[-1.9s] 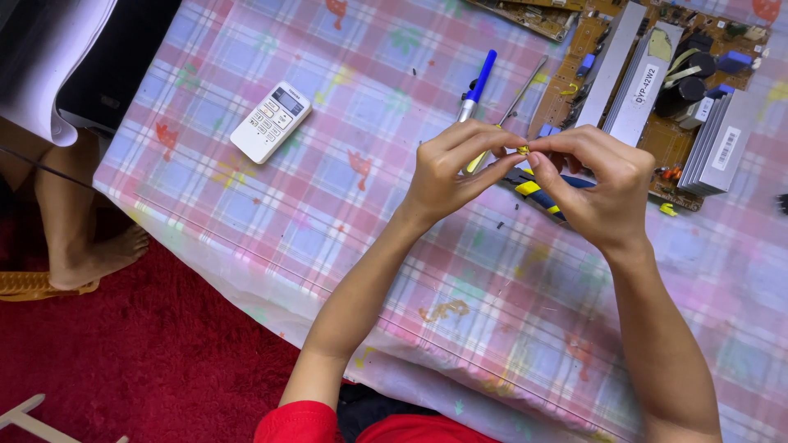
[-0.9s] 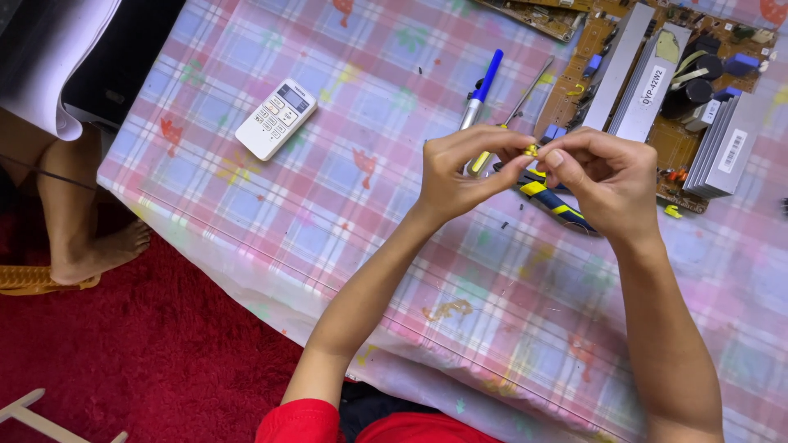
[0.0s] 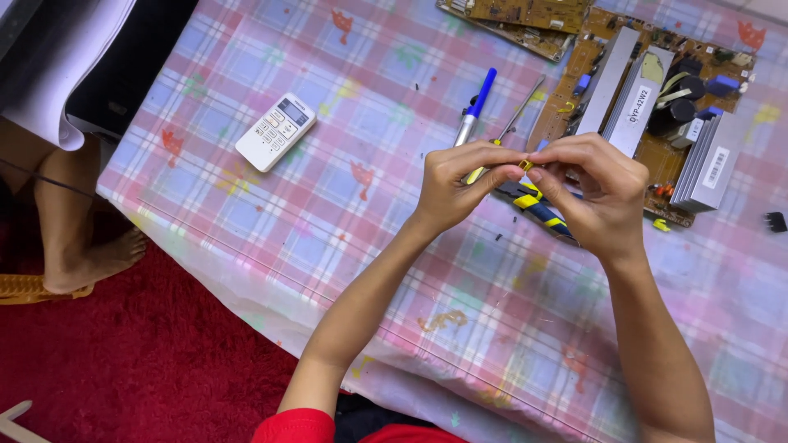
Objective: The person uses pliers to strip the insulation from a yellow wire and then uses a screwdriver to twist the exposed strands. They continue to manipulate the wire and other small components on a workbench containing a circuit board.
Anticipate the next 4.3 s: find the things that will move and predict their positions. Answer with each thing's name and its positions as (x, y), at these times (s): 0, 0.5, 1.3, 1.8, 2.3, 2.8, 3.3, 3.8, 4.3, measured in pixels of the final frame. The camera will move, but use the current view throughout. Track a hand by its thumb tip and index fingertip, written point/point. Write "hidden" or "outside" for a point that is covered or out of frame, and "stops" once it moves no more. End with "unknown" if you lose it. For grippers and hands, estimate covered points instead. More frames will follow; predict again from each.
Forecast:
small yellow wire-wound component: (526, 165) (526, 163) (524, 169) (525, 158) (529, 173) (522, 163) (525, 162) (530, 168) (525, 184)
left hand: (519, 174)/(524, 159) (524, 170)/(522, 158) (515, 168)/(515, 169) (527, 169)/(524, 151) (524, 175)/(526, 166) (516, 170)/(520, 157) (518, 169)/(517, 156) (519, 170)/(524, 166) (518, 179)/(517, 176)
right hand: (530, 166)/(537, 160) (541, 159)/(543, 157) (532, 162)/(533, 164) (542, 154)/(539, 157) (536, 165)/(532, 173) (532, 163)/(529, 161) (533, 159)/(533, 162) (546, 163)/(540, 170) (539, 175)/(536, 178)

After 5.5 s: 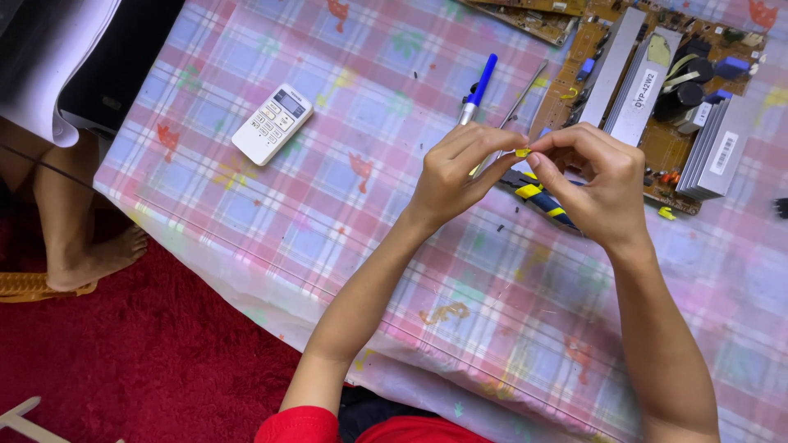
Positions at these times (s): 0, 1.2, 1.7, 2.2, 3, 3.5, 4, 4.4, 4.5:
small yellow wire-wound component: (522, 153) (518, 136) (531, 148) (532, 157) (493, 136) (488, 146) (485, 154) (482, 150) (478, 157)
yellow-handled screwdriver: (505, 119) (505, 119) (505, 119) (505, 119) (505, 119) (482, 153) (565, 111) (544, 144) (536, 147)
left hand: (523, 152)/(523, 145) (518, 144)/(514, 125) (526, 155)/(524, 146) (522, 153)/(527, 156) (488, 135)/(494, 129) (474, 122)/(480, 113) (487, 155)/(476, 144) (478, 163)/(480, 145) (475, 164)/(478, 144)
right hand: (532, 151)/(534, 151) (552, 136)/(547, 139) (544, 142)/(540, 141) (548, 147)/(544, 155) (530, 208)/(552, 199) (496, 150)/(497, 144) (619, 93)/(654, 70) (591, 110)/(617, 94) (588, 113)/(613, 97)

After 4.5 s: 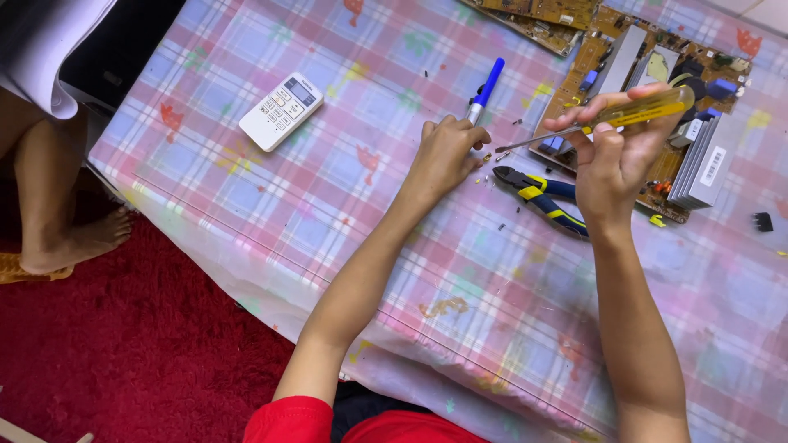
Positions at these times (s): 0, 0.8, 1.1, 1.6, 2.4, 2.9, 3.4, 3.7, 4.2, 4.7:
small yellow wire-wound component: (485, 156) (491, 154) (490, 156) (492, 154) (500, 151) (500, 120) (498, 130) (544, 168) (543, 160) (504, 122)
yellow-handled screwdriver: (589, 126) (570, 126) (565, 127) (558, 111) (572, 207) (543, 187) (529, 200) (544, 186) (547, 184) (580, 186)
left hand: (481, 163)/(486, 143) (487, 160)/(488, 151) (487, 158)/(491, 157) (494, 166)/(490, 152) (500, 155)/(497, 147) (496, 124)/(499, 112) (499, 134)/(505, 129) (545, 179)/(551, 167) (540, 161)/(549, 158) (510, 129)/(505, 120)
right hand: (605, 114)/(632, 99) (582, 123)/(604, 98) (572, 132)/(592, 109) (573, 81)/(570, 85) (584, 220)/(590, 204) (553, 208)/(552, 192) (544, 223)/(527, 205) (560, 218)/(537, 199) (558, 216)/(536, 199) (590, 215)/(581, 202)

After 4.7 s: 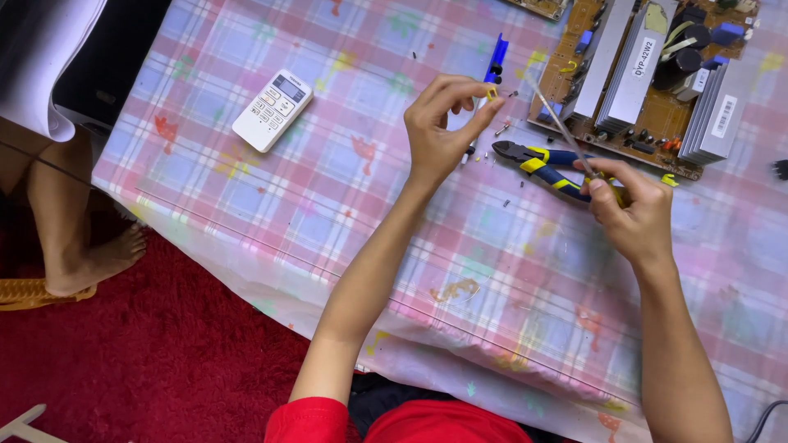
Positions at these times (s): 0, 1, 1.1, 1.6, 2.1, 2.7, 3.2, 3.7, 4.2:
small yellow wire-wound component: (491, 94) (536, 128) (544, 106) (659, 19) (687, 27) (645, 34) (676, 54) (661, 30) (641, 33)
yellow-handled screwdriver: (579, 153) (588, 169) stops
left hand: (498, 100)/(492, 91) (540, 122)/(536, 126) (546, 100)/(541, 107) (654, 20)/outside (683, 28)/(686, 25) (631, 27)/(646, 23) (617, 30)/(629, 29) (647, 37)/(648, 34) (622, 49)/(633, 40)
right hand: (592, 181)/(582, 169) (550, 153)/(557, 126) (546, 126)/(561, 98) (656, 28)/(691, 1) (665, 48)/(692, 40) (633, 36)/(657, 37) (659, 65)/(699, 57) (645, 39)/(680, 33) (640, 37)/(658, 33)

